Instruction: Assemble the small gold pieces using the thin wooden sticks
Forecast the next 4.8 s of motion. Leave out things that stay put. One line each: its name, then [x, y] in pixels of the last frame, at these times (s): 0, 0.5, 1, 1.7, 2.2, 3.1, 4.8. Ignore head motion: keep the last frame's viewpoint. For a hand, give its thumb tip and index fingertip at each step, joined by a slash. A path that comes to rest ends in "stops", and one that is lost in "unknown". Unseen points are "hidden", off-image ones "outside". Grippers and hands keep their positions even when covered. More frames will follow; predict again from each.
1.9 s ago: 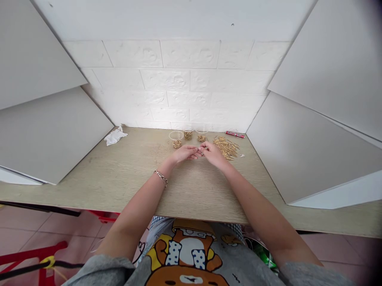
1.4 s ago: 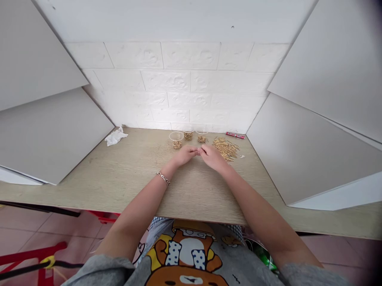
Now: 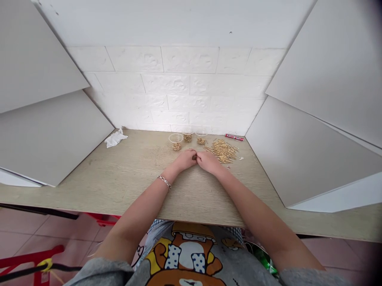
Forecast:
left hand: [196, 161]/[197, 160] [198, 168]/[199, 161] [200, 155]/[201, 158] [197, 160]/[197, 160] [191, 156]/[196, 157] [198, 156]/[200, 154] [200, 153]/[203, 151]
right hand: [197, 156]/[196, 160] [197, 158]/[195, 160] [200, 148]/[202, 157] [200, 151]/[201, 157] [198, 154]/[199, 158] [198, 150]/[197, 154] [201, 130]/[202, 127]

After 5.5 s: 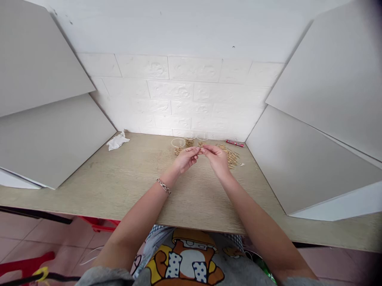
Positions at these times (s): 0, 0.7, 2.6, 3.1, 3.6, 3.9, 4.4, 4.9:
small gold bead piece on thin thread: [201, 149] [200, 156] [201, 154] [197, 154] [200, 149] stops
left hand: [201, 149]/[201, 151] [197, 152]/[198, 154] [200, 157]/[201, 155] [201, 155]/[196, 159] [202, 149]/[197, 155] [204, 151]/[204, 153] stops
right hand: [203, 149]/[202, 146] [207, 155]/[205, 150] [214, 131]/[210, 126] [198, 150]/[194, 146] [199, 146]/[195, 141] [200, 148]/[200, 149] [202, 149]/[201, 150] [203, 149]/[204, 150]

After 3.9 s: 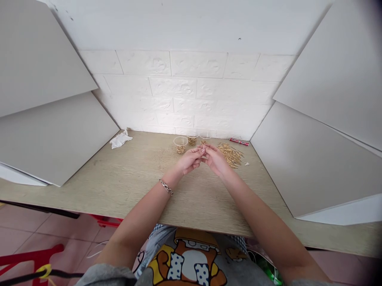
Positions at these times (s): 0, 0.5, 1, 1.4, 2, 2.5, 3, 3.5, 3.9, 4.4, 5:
right hand: [203, 147]/[203, 148] [205, 148]/[204, 149] [206, 148]/[207, 149] [204, 149]/[205, 150] [205, 152]/[203, 150] [205, 152]/[203, 151] [204, 153]/[201, 150] [209, 147]/[206, 149] [208, 147]/[206, 149] [212, 145]/[211, 151] [209, 147]/[208, 147]

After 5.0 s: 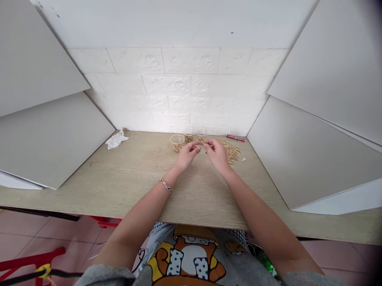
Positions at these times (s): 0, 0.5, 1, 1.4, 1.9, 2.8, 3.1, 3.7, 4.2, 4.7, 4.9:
small gold bead piece on thin thread: [202, 145] [201, 146] [202, 146] [201, 146] [201, 148] [201, 151] [199, 150] [199, 151] stops
left hand: [201, 149]/[201, 145] [199, 147]/[199, 147] [200, 149]/[201, 148] [199, 149]/[201, 148] [198, 151]/[202, 145] [197, 153]/[200, 154] [196, 151]/[196, 154] [197, 150]/[192, 152] [196, 154]/[191, 155] [193, 156]/[191, 156] [194, 157]/[192, 158]
right hand: [205, 145]/[204, 144] [205, 146]/[202, 145] [205, 146]/[202, 146] [204, 147]/[201, 147] [206, 150]/[203, 152] [204, 151]/[203, 154] [204, 151]/[201, 153] [203, 150]/[201, 151] [203, 152]/[201, 154] [203, 153]/[201, 156] [204, 154]/[202, 158]

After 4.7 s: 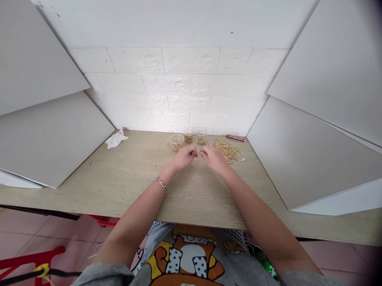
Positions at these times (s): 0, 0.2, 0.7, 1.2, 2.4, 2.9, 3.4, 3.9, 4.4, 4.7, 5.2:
left hand: [193, 156]/[191, 156] [194, 157]/[191, 157] [192, 156]/[192, 158] [197, 147]/[198, 145] [203, 150]/[204, 147] [196, 143]/[194, 144] [199, 146]/[197, 148] [201, 152]/[201, 153] [197, 159]/[200, 161] stops
right hand: [202, 153]/[200, 156] [203, 154]/[201, 158] [202, 153]/[200, 157] [201, 146]/[200, 150] [203, 145]/[204, 153] [201, 144]/[203, 154] [199, 145]/[196, 151] [199, 148]/[202, 156] [197, 155]/[197, 159] stops

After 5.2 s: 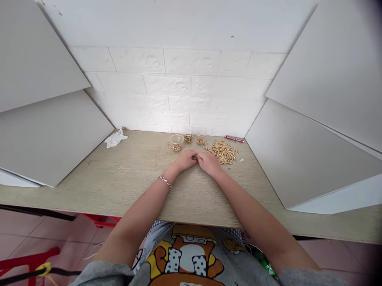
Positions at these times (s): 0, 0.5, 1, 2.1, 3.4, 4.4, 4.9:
left hand: [197, 161]/[197, 163] [196, 162]/[197, 163] [200, 158]/[199, 161] [198, 160]/[200, 161] [198, 158]/[197, 159] [201, 153]/[203, 157] [198, 150]/[200, 153]
right hand: [197, 156]/[196, 159] [197, 157]/[196, 161] [202, 150]/[203, 158] [201, 153]/[201, 159] [206, 147]/[205, 151] [206, 144]/[205, 149] [203, 147]/[202, 148]

